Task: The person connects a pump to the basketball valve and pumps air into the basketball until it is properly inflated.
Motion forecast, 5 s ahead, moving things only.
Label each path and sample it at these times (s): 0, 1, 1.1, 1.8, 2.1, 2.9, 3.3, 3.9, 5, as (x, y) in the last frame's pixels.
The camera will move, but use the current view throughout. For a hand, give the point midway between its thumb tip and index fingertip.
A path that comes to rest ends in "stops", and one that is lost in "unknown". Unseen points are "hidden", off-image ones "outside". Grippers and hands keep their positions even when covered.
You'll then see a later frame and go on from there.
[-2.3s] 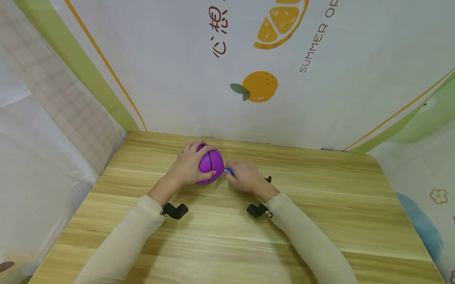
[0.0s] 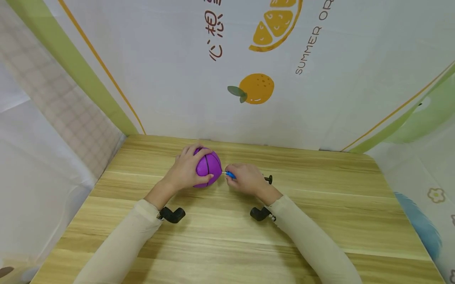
blue hand pump with black handle: (245, 177) (245, 178) (245, 178) (247, 179) (249, 179) (274, 178) (280, 182) stops
right hand: (224, 176) (225, 178) (224, 178) (226, 178) (230, 180) (254, 174) (262, 180) (261, 184) (262, 184)

